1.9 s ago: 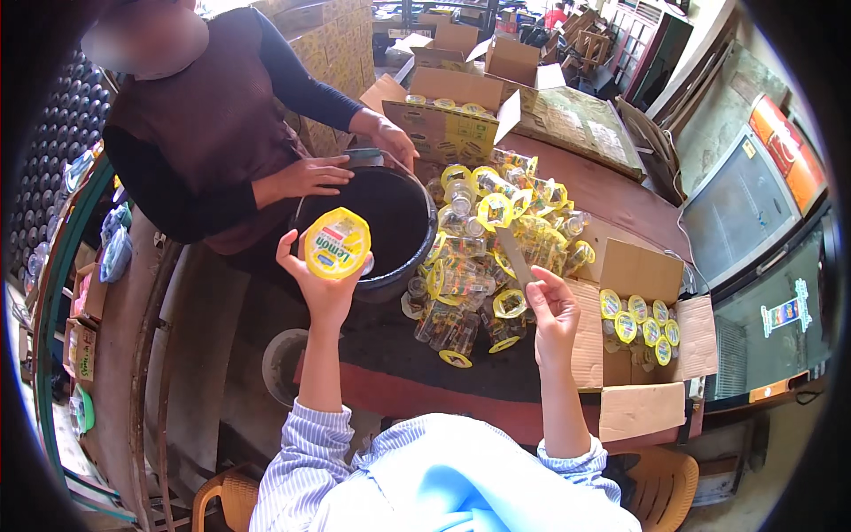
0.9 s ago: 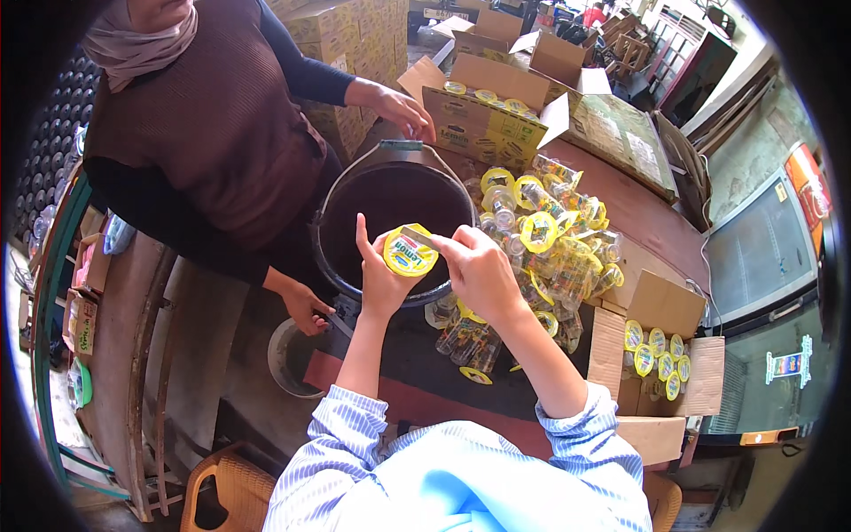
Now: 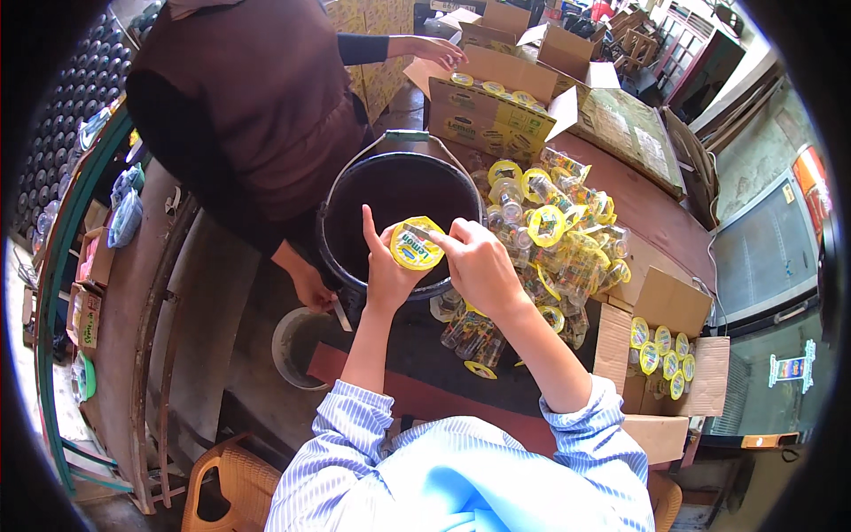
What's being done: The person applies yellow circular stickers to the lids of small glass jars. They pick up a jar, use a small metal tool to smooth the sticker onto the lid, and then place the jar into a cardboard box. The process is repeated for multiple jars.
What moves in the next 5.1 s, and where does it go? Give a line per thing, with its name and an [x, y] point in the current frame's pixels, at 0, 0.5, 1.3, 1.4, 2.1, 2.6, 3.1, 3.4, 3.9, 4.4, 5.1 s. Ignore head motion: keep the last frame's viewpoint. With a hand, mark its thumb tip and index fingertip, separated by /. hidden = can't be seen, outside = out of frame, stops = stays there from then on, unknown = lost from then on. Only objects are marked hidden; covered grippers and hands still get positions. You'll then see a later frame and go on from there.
small metal blade: [423, 233] [419, 234] [418, 236] [421, 236] [443, 255] [459, 232] [428, 236] [426, 236] [419, 237] [420, 239] [428, 244]
left hand: [437, 255]/[365, 207] [441, 257]/[366, 207] [440, 257]/[368, 205] [440, 257]/[368, 205] [440, 258]/[369, 204] [430, 255]/[364, 206] [424, 271]/[366, 205] [426, 273]/[370, 204] stops
right hand: [458, 253]/[437, 235] [455, 254]/[436, 236] [452, 254]/[435, 240] [452, 255]/[435, 241] [478, 269]/[460, 256] [491, 242]/[479, 224] [467, 240]/[453, 232] [464, 238]/[446, 230] [461, 241]/[443, 234] [461, 240]/[441, 235] [460, 244]/[445, 240]

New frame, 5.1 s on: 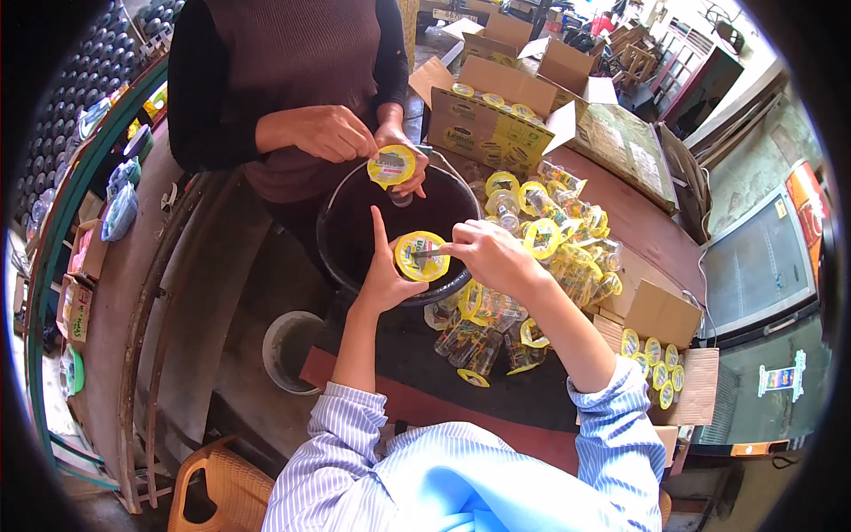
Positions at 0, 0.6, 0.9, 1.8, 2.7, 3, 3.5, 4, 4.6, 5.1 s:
clear plastic cup with yellow lemon lid: [422, 257] [421, 256] [421, 251] [400, 237] [369, 239] [364, 234] [365, 225] [379, 217] [380, 227] [370, 235]
small metal blade: [428, 253] [439, 256] [492, 245] [640, 392] [633, 402] [633, 401] [632, 402] [631, 400] hidden hidden
left hand: [429, 281]/[375, 207] [427, 280]/[373, 207] [429, 277]/[375, 203] [403, 260]/[402, 196] [385, 262]/[426, 207] [380, 262]/[426, 205] [378, 258]/[414, 212] [407, 247]/[405, 241] [398, 257]/[389, 225] [383, 263]/[372, 224]
right hand: [459, 254]/[445, 250] [481, 259]/[464, 252] [531, 259]/[515, 247] [642, 397]/[644, 387] [632, 409]/[635, 397] stops

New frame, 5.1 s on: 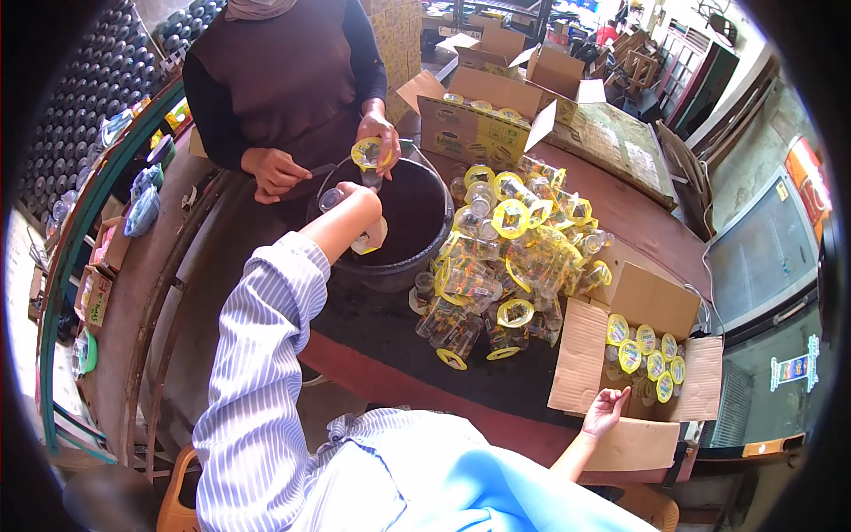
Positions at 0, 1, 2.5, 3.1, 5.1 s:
clear plastic cup with yellow lemon lid: [354, 221] [381, 223] [369, 238] [364, 242] [368, 187]
left hand: [362, 243]/[358, 213] [376, 250]/[374, 217] [367, 252]/[366, 230] [354, 266]/[355, 247] [386, 193]/[383, 177]

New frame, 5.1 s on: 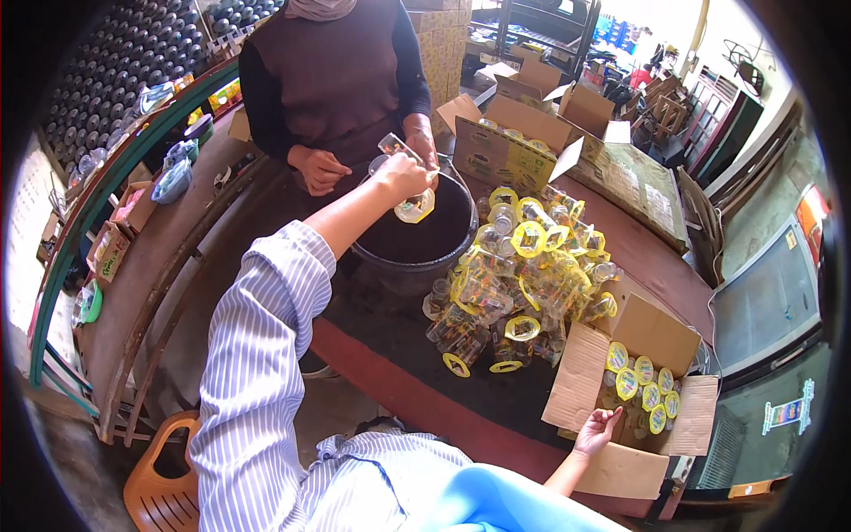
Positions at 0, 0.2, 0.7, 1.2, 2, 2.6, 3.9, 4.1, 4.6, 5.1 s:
clear plastic cup with yellow lemon lid: [403, 192] [396, 197] [392, 237] [394, 238] [497, 276] [542, 342] [549, 345] stops
small metal blade: hidden hidden hidden hidden [610, 410] [608, 406] hidden hidden hidden [646, 437]
clear plastic cup with yellow lemon lid: [657, 419] [657, 419] [657, 419] [657, 419] [657, 419] [657, 419] [657, 419] [653, 420] [655, 437] [571, 379]
left hand: [420, 198]/[419, 184] [406, 202]/[405, 195] [376, 243]/[394, 221] [388, 257]/[384, 229] [526, 291]/[514, 279] [542, 368]/[529, 339] [638, 431]/[656, 404] [635, 435]/[656, 407] [641, 452]/[662, 421] [567, 394]/[550, 338]

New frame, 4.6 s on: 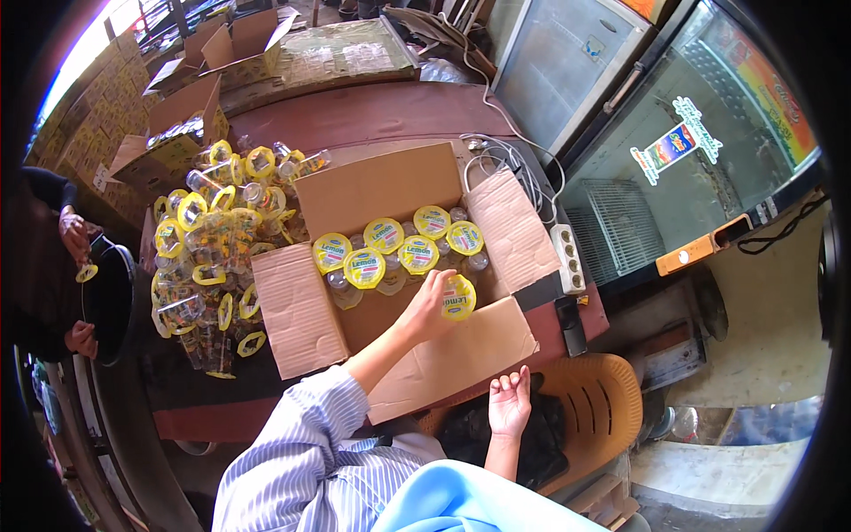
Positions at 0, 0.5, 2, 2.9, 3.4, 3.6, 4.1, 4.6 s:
small metal blade: hidden [431, 312] [67, 428] [92, 307] stops
clear plastic cup with yellow lemon lid: [455, 298] [214, 360] [83, 335] [104, 319] stops
left hand: [459, 320]/[454, 273] [247, 362]/[186, 332] [105, 327]/[70, 329] [125, 312]/[91, 309] stops
right hand: [526, 379]/[526, 366] [436, 336]/[433, 322] [66, 443]/[60, 424] [103, 305]/[97, 302] [108, 311]/[99, 306] stops

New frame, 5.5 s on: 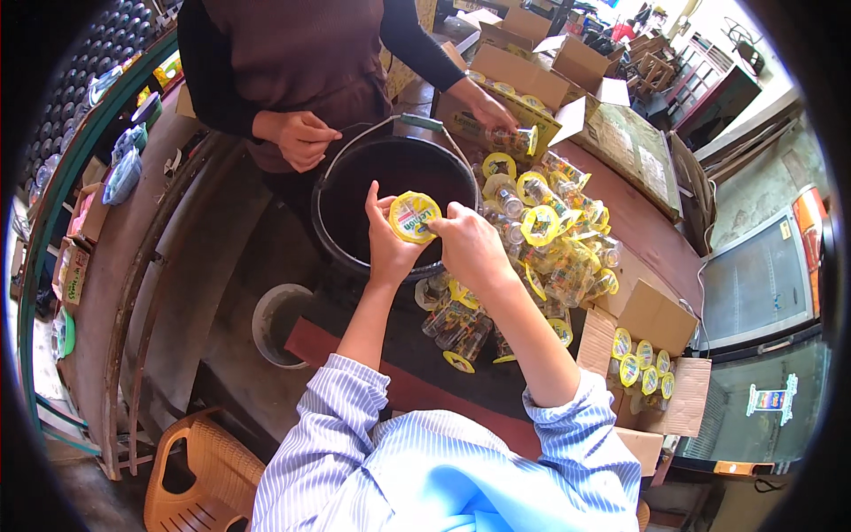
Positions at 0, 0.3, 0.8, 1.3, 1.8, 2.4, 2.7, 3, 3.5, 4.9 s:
small metal blade: [428, 223] [446, 220] [445, 205] [405, 213] [400, 214] [397, 213] [398, 214] [395, 213] [396, 217] [499, 235]
clear plastic cup with yellow lemon lid: [415, 218] [416, 219] [401, 218] [396, 222] stops
left hand: [440, 233]/[376, 183] [439, 232]/[377, 184] [411, 245]/[363, 163] stops
right hand: [450, 240]/[444, 232] [475, 229]/[457, 220] [484, 219]/[471, 206] [449, 232]/[431, 215] [439, 230]/[424, 216] [437, 222]/[416, 212] [439, 226]/[420, 217] [434, 221]/[414, 211] [434, 222]/[417, 216] [535, 248]/[524, 236]

